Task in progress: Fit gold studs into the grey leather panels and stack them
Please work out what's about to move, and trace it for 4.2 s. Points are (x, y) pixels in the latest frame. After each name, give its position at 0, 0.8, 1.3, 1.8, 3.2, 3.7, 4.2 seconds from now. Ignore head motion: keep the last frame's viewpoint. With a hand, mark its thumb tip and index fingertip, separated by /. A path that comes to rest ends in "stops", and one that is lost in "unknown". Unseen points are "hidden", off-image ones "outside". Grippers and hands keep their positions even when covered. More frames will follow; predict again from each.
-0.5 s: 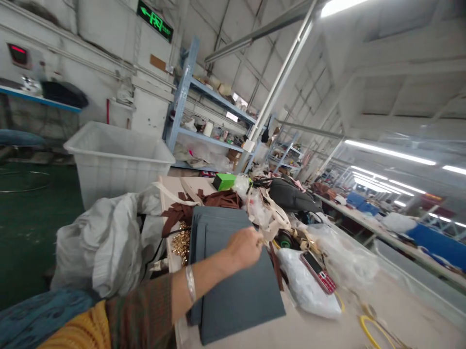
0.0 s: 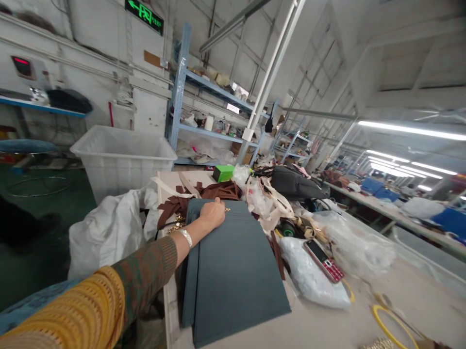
grey leather panel: (237, 276) (237, 276) (237, 276) (237, 276) outside outside outside
handful of gold studs: (226, 208) outside outside outside outside hidden hidden
left hand: (226, 216)/(223, 209) outside unknown

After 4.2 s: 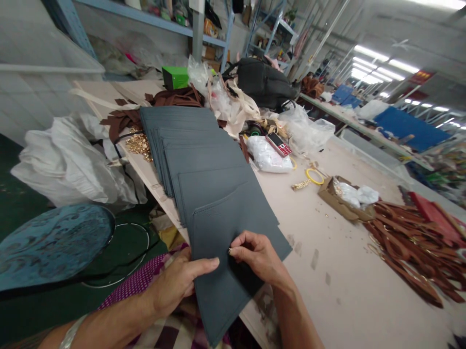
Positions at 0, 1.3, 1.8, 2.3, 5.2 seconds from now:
grey leather panel: (233, 254) (269, 243) (267, 245) (265, 248) (407, 286)
handful of gold studs: hidden (250, 275) (252, 279) (255, 283) (291, 210)
gold stud: (230, 251) hidden hidden (263, 251) hidden
left hand: (222, 260)/(225, 247) (236, 270)/(265, 257) unknown
right hand: (229, 250)/(233, 251) (327, 235)/(319, 229) (327, 214)/(325, 215) (285, 239)/(283, 242) (336, 187)/(337, 189)

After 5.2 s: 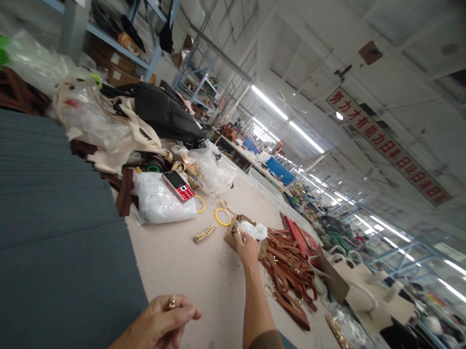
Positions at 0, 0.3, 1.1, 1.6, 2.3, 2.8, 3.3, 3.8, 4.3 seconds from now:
clear bag of gold studs: (246, 229) (239, 242) (203, 313) (206, 300) (240, 282) (238, 281) (237, 280) (238, 280) (245, 280)
handful of gold studs: (172, 302) (169, 301) (178, 306) (171, 301) (176, 296) stops
left hand: (197, 300)/(198, 315) (196, 301)/(198, 303) (209, 315)/(203, 315) (203, 309)/(196, 307) (191, 305)/(194, 300) (194, 302)/(196, 304) stops

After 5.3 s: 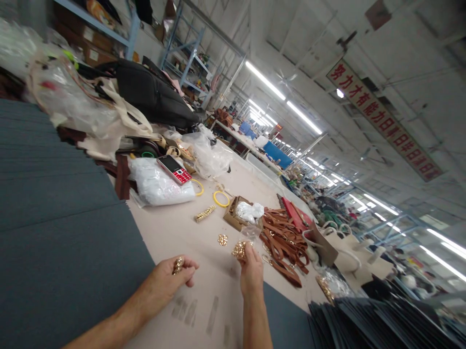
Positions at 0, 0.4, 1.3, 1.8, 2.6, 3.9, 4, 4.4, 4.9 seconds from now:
grey leather panel: (66, 271) (66, 271) (66, 271) (66, 271) outside outside (149, 348) outside (153, 344)
clear bag of gold studs: (242, 248) (249, 211) (244, 213) stops
handful of gold studs: (178, 265) (182, 261) (170, 333) outside hidden outside outside outside outside
left hand: (197, 266)/(198, 269) (195, 261)/(198, 271) outside outside unknown
right hand: (247, 243)/(243, 243) (254, 207)/(257, 207) (179, 342)/(154, 340) outside outside unknown

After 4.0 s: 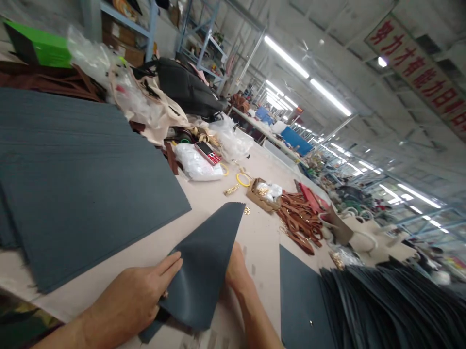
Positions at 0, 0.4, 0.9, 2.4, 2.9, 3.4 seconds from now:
grey leather panel: (204, 267) (200, 268) (205, 262) (197, 270) (245, 274) (299, 303)
gold stud: hidden hidden hidden (180, 261) (232, 264) (307, 314)
left hand: (144, 295)/(184, 262) (140, 301)/(181, 265) (147, 299)/(184, 266) (151, 294)/(176, 278) (182, 306)/(187, 299) (171, 302)/(179, 306)
right hand: (212, 244)/(211, 245) (251, 216)/(248, 215) (252, 214)/(249, 216) (184, 254)/(188, 251) (264, 261)/(271, 240) (305, 286)/(306, 280)

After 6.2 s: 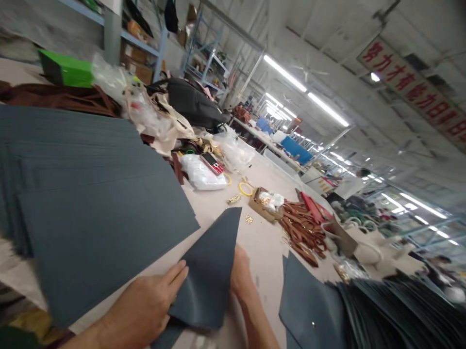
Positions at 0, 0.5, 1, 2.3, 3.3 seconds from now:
grey leather panel: (208, 276) hidden hidden (202, 269) (300, 295)

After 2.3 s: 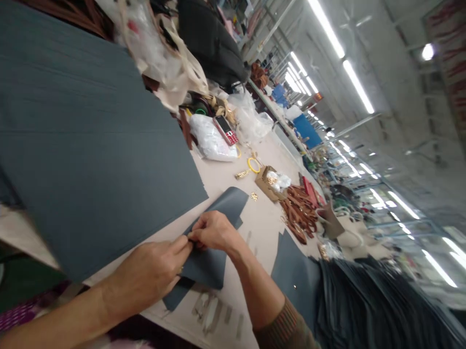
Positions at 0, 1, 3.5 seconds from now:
grey leather panel: (215, 242) (296, 272) hidden
handful of gold studs: hidden (194, 284) outside
left hand: (173, 265)/(192, 253) (206, 286)/(200, 299) (9, 267)/(30, 251)
right hand: (192, 237)/(193, 239) (333, 280)/(337, 266) (135, 207)/(130, 210)

